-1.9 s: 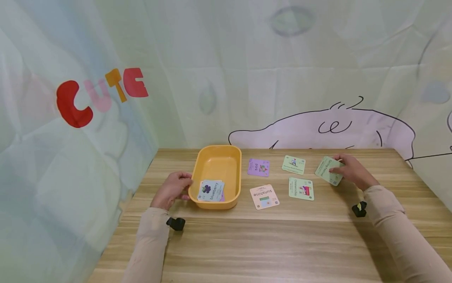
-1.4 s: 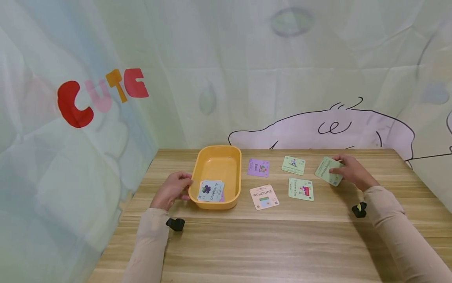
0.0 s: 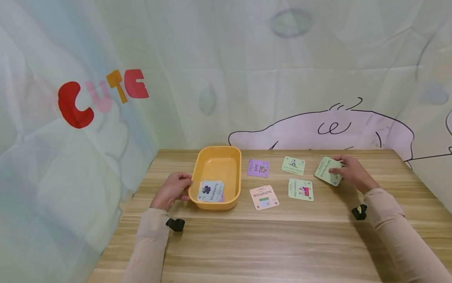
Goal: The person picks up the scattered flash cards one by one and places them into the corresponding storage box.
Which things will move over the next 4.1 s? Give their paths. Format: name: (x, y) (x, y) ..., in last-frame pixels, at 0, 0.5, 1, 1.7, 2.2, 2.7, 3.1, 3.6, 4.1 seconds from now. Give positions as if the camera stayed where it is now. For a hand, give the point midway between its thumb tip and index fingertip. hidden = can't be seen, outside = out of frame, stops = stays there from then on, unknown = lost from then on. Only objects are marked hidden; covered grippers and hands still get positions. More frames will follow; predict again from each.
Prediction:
light green flash card with red flower picture: (328, 171) (327, 171) (325, 171) (319, 170) (312, 168) (304, 166) (298, 165) (291, 164) (288, 163)
right hand: (319, 165) (318, 164) (314, 163) (308, 163) (301, 161) (294, 160) (288, 158) (282, 157) (278, 155)

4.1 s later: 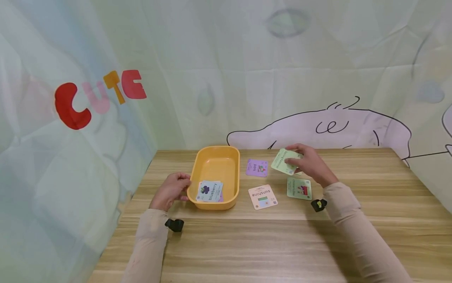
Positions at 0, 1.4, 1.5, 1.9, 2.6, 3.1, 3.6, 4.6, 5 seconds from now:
light green flash card with red flower picture: (286, 162) (267, 162) (266, 162) (260, 163) (251, 165) (246, 166) (241, 167) (231, 172) (228, 173)
right hand: (276, 155) (257, 155) (256, 155) (251, 156) (240, 158) (236, 159) (231, 160) (221, 165) (218, 166)

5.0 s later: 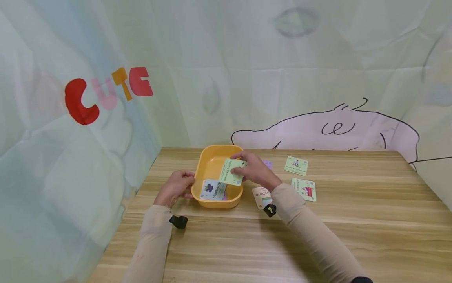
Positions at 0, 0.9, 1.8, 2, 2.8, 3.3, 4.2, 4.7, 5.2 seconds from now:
light green flash card with red flower picture: (232, 172) (228, 175) (226, 178) stops
right hand: (222, 165) (219, 169) (217, 171) stops

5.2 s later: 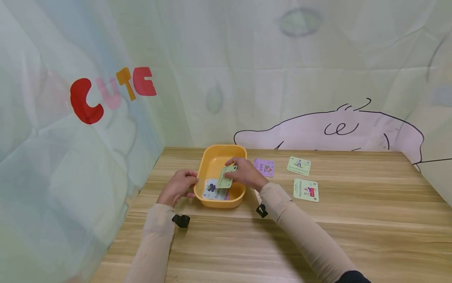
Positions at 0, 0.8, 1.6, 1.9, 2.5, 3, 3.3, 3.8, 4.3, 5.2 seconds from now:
light green flash card with red flower picture: (227, 177) (219, 186) stops
right hand: (216, 171) (216, 170) (217, 170) (218, 169) (226, 168) (235, 168) (243, 167) (259, 171) (273, 174) (292, 178)

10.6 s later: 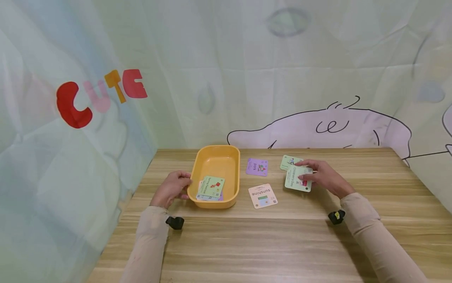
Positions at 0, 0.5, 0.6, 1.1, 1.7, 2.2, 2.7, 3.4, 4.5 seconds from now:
light green Children's Day flash card: (298, 178) (298, 177) (298, 176) (297, 174) (297, 173) (296, 171) (292, 168) (286, 167) (273, 166)
right hand: (287, 171) (287, 169) (287, 168) (286, 166) (286, 165) (285, 163) (282, 162) (276, 160) (262, 159)

